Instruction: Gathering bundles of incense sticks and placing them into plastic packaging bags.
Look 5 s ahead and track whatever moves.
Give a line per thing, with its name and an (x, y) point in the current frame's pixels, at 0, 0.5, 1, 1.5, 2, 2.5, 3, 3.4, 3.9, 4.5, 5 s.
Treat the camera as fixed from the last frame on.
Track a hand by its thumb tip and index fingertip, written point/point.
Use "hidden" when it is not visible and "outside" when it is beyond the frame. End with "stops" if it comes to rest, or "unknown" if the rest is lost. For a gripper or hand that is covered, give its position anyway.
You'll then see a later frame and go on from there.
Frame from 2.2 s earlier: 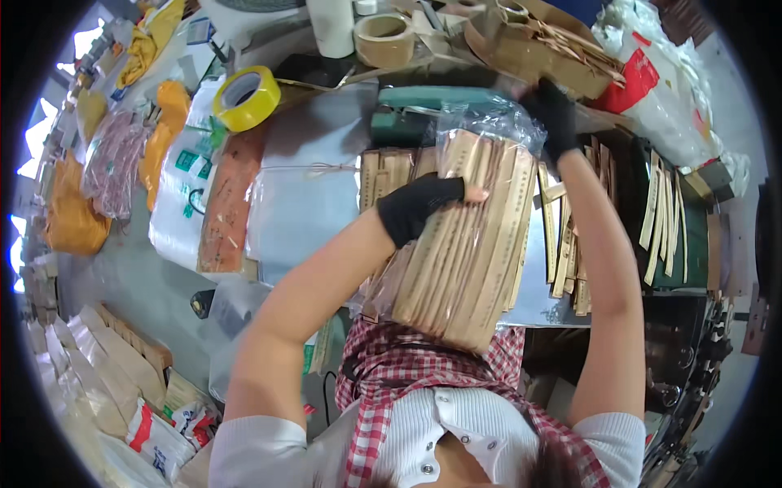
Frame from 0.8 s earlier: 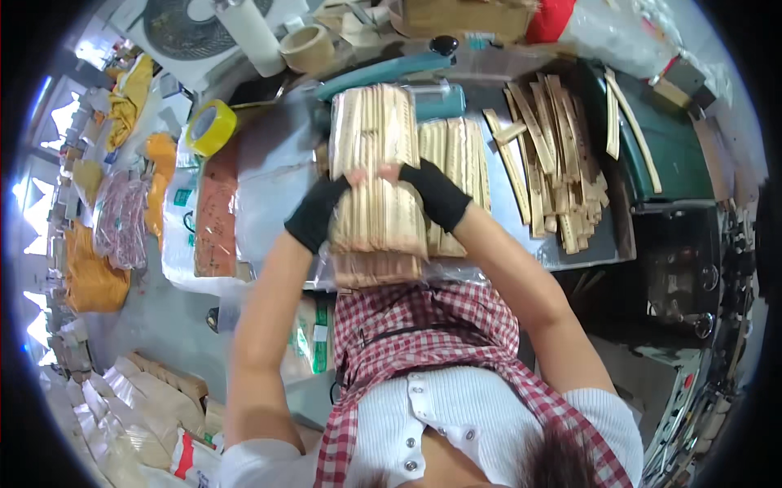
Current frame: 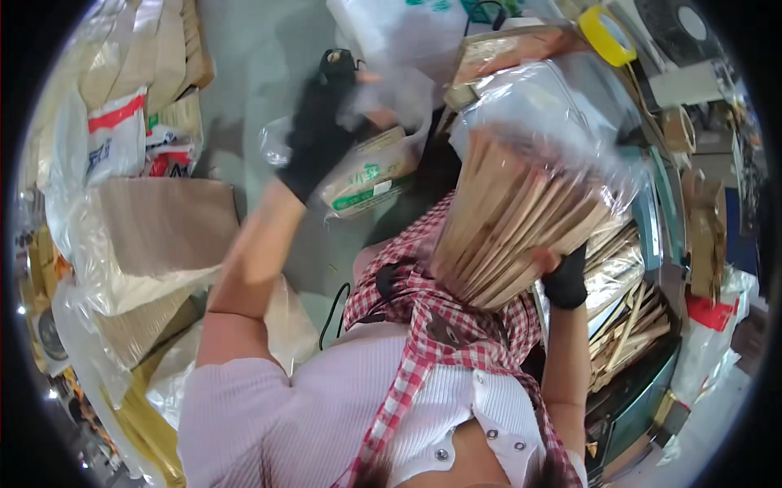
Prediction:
clear bag of paper-sleeved sticks: (523, 213) (326, 193) (329, 207) (338, 176) hidden hidden hidden hidden hidden hidden hidden
large clear bag with green label: (360, 152) (363, 162) (358, 169) (363, 167) (345, 158) (497, 197) stops
bundle of paper-sleeved sticks: (626, 335) (626, 335) (626, 335) (626, 335) (626, 335) (631, 349) (606, 328) (589, 346) (619, 352) (646, 330) (600, 305)
single paper-sleeved stick: hidden hidden hidden hidden hidden hidden hidden hidden (537, 409) (565, 389) (584, 384)
left hand: (357, 131)/(352, 96) (311, 201)/(304, 177) (318, 231)/(320, 216) (301, 190)/(289, 152) (271, 159)/(264, 127) (586, 310)/(610, 299) (638, 311)/(625, 305) (602, 335)/(591, 331) (611, 369)/(622, 340) (644, 333)/(663, 299) (630, 290)/(625, 281)
right hand: (538, 245)/(554, 199) (346, 202)/(329, 160) (360, 183)/(352, 155) (355, 185)/(347, 158) (343, 166)/(340, 148) (620, 305)/(631, 299) (636, 334)/(628, 330) (596, 345)/(598, 336) (600, 357)/(611, 343) (632, 321)/(655, 323) (498, 350)/(503, 350)

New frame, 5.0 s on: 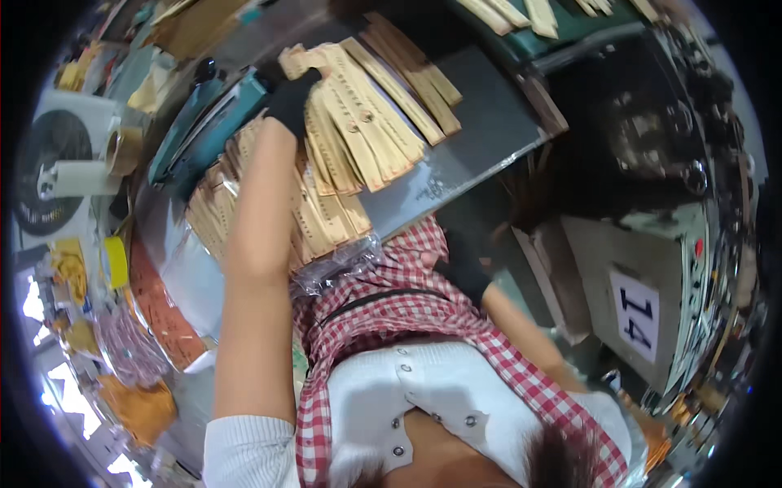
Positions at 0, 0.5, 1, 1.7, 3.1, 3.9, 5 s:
bundle of paper-sleeved sticks: (352, 122) (340, 130) (344, 135) (278, 113) (288, 315) (286, 320) (312, 298)
small clear plastic bag: hidden hidden hidden hidden (216, 295) (211, 302) (249, 250)
single paper-sleeved stick: (429, 198) (416, 165) hidden hidden hidden hidden hidden
left hand: (325, 72)/(325, 73) (311, 85)/(303, 75) (330, 80)/(332, 74) (366, 176)/(277, 77) (252, 313)/(249, 315) (209, 327)/(211, 324) (325, 318)/(317, 317)
right hand: (429, 258)/(440, 235) (406, 122)/(384, 93) (337, 113)/(365, 92) (327, 193)/(322, 70) (255, 225)/(233, 229) (256, 228)/(239, 227) (317, 266)/(304, 225)

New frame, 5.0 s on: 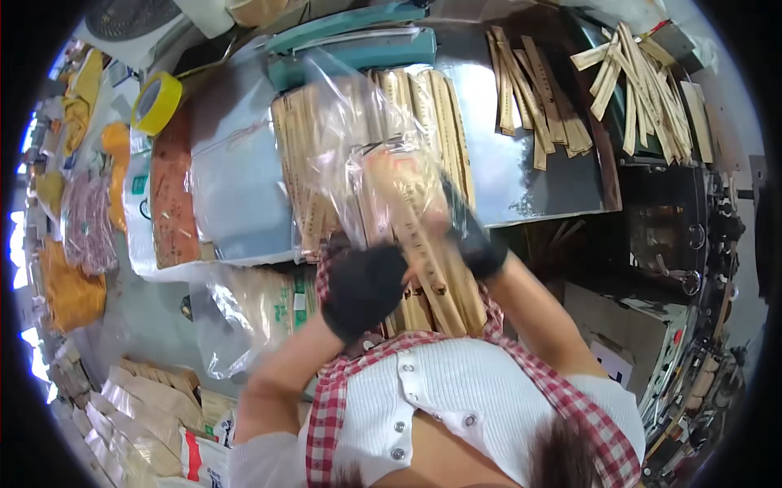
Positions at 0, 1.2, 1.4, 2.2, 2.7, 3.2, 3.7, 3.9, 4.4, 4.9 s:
teal heat sealer: (352, 46) hidden hidden (368, 33) (349, 35) (345, 39) (355, 38) stops
large clear bag with green label: (254, 317) (254, 317) (254, 317) (254, 317) (254, 317) (254, 317) (254, 317) (254, 317) (270, 319) (255, 301)
bundle of paper-sleeved sticks: (418, 244) (401, 133) (397, 139) (367, 158) (368, 121) (363, 121) (365, 143) (322, 202) (251, 337) hidden
small clear plastic bag: (373, 165) (407, 103) (418, 91) (365, 138) (366, 116) (362, 117) (362, 130) (314, 192) (250, 339) hidden
left hand: (416, 270)/(410, 266) (187, 78)/(224, 35) (216, 73)/(262, 66) (368, 125)/(376, 115) (371, 84)/(377, 82) (325, 135)/(309, 121) (353, 146)/(324, 128) (252, 253)/(224, 240) (253, 374)/(238, 364) (219, 331)/(198, 320)
right hand: (423, 219)/(414, 178) (592, 63)/(591, 24) (542, 92)/outside outside (423, 12)/(425, 1) (420, 27)/(432, 5) (377, 119)/(379, 93) (322, 195)/(308, 159) (237, 338)/(231, 325) (302, 213)/(291, 193)

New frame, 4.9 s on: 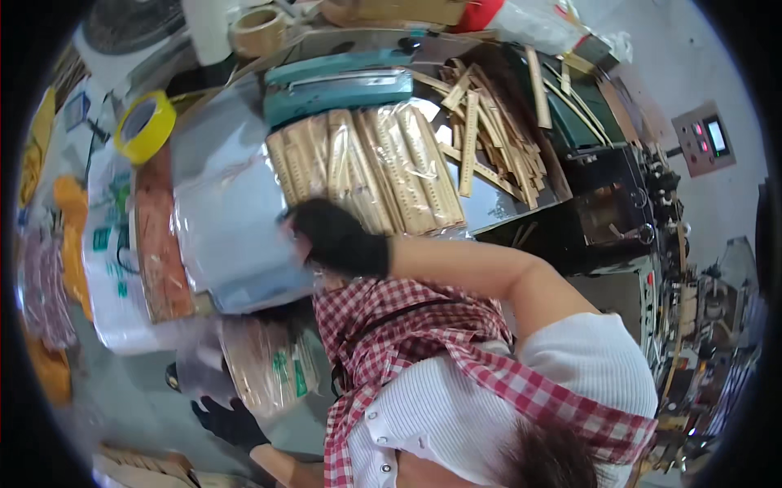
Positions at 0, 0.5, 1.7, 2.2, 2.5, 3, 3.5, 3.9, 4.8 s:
large clear bag with green label: (250, 364) (340, 329) stops
bundle of paper-sleeved sticks: (489, 128) (491, 127) (467, 136) (468, 136) (466, 135) (480, 193) (476, 198) (526, 116) (519, 111)
left hand: (222, 403)/(197, 394) (421, 110)/(432, 92) (448, 100)/(424, 102) (422, 92)/(417, 92) (454, 116)/(425, 113) (480, 187)/(466, 179) (482, 173)/(472, 165) (544, 168)/(522, 154) (545, 144)/(498, 66)
right hand: (310, 250)/(300, 229) (456, 176)/(464, 162) (482, 87)/(485, 88) (496, 108)/(494, 122) (485, 112)/(487, 125) (490, 208)/(476, 183) (488, 175)/(465, 174) (527, 162)/(520, 123) (500, 138)/(516, 91)

